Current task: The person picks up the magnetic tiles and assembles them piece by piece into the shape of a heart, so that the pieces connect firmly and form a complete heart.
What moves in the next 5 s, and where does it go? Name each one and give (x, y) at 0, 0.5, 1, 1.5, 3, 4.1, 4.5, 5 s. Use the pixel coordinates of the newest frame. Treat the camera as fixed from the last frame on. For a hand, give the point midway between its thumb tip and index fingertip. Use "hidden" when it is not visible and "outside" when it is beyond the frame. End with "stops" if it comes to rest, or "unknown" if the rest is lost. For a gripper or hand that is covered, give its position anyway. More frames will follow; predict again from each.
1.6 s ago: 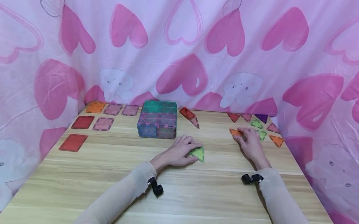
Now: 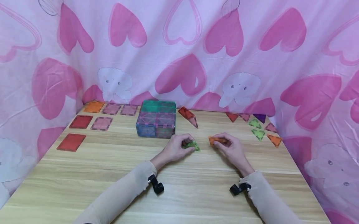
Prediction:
green triangle tile: (193, 146) (192, 145) (192, 145) (192, 145) (192, 145) (193, 146) (203, 146) (219, 132)
orange triangle tile: (215, 141) (202, 145) (202, 146) (202, 146) (202, 146) (202, 146) (212, 143) (227, 133)
green triangle tile: (259, 134) (259, 134) (259, 134) (259, 134) (242, 140) (212, 149) (222, 146) (234, 139)
right hand: (215, 141) (203, 145) (238, 128) (266, 128) (240, 141) (212, 151) (222, 146) (239, 141)

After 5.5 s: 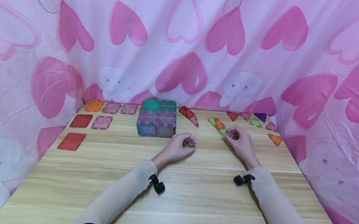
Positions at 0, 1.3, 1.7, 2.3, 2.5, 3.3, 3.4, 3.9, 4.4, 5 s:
green triangle tile: (213, 121) (196, 110) stops
orange triangle tile: (219, 124) (203, 112) stops
green triangle tile: (223, 133) (207, 120) stops
red triangle tile: (233, 116) (232, 115) (231, 117) (227, 129) (223, 135) (210, 147) (210, 147) (210, 147) (211, 147) (206, 145)
left hand: (196, 148) (196, 148) (196, 148) (196, 148) (196, 148) (197, 148) (198, 148) (201, 146) (208, 142) (207, 144)
right hand: (227, 134) (234, 117) (233, 121) (231, 133) (227, 140) (223, 144) (230, 139) (279, 134) (285, 138) (278, 138)

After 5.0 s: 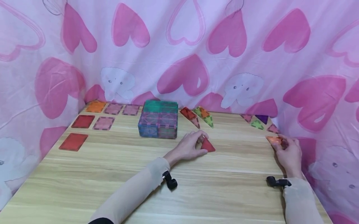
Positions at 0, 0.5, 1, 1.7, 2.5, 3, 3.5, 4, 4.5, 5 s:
red triangle tile: (208, 146) (200, 149) stops
orange triangle tile: (275, 141) (272, 141) (248, 140) (209, 149) stops
pink triangle tile: (273, 129) (273, 129) (273, 129) (273, 129) (273, 129) (273, 129) (273, 129) (270, 133) (266, 139) (255, 144)
left hand: (209, 146) (201, 150) stops
right hand: (280, 140) (277, 140) (251, 142) (214, 152) (252, 132) (289, 131) (280, 132) (273, 135) (270, 138) (255, 142)

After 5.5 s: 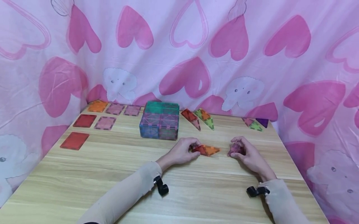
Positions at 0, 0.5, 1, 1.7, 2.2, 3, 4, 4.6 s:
red triangle tile: (200, 150) (200, 150) (209, 150) (233, 137) (225, 125) (220, 116) stops
orange triangle tile: (210, 151) (210, 151) (220, 150) (242, 140) (232, 129) (226, 120) stops
pink triangle tile: (234, 149) (220, 155) (230, 153) (248, 148) (236, 137) (229, 127) stops
right hand: (233, 150) (215, 157) (226, 155) (250, 149) (237, 137) (230, 127) (248, 126) (253, 129)

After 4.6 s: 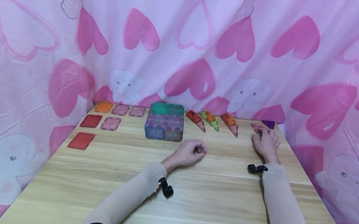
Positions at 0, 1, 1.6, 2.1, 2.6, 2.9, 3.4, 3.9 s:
green triangle tile: hidden (256, 147) (218, 158) (215, 160) (214, 161) (209, 155) stops
left hand: (206, 155) (206, 155) (208, 156) (212, 158) (213, 160) (209, 155) stops
right hand: (259, 131) (255, 143) (221, 157) (238, 144) (262, 130) (263, 128) (256, 128) (261, 133)

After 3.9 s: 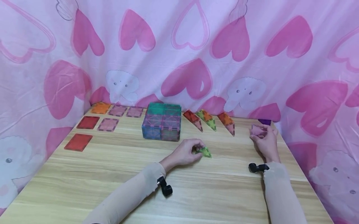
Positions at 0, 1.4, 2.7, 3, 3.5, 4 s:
pink triangle tile: (256, 131) (218, 153) (215, 152) stops
purple triangle tile: (265, 122) (265, 122) (265, 122) (265, 122) (265, 122) (259, 131)
right hand: (257, 131) (219, 154) (262, 128) (269, 125) (269, 126) (264, 130)

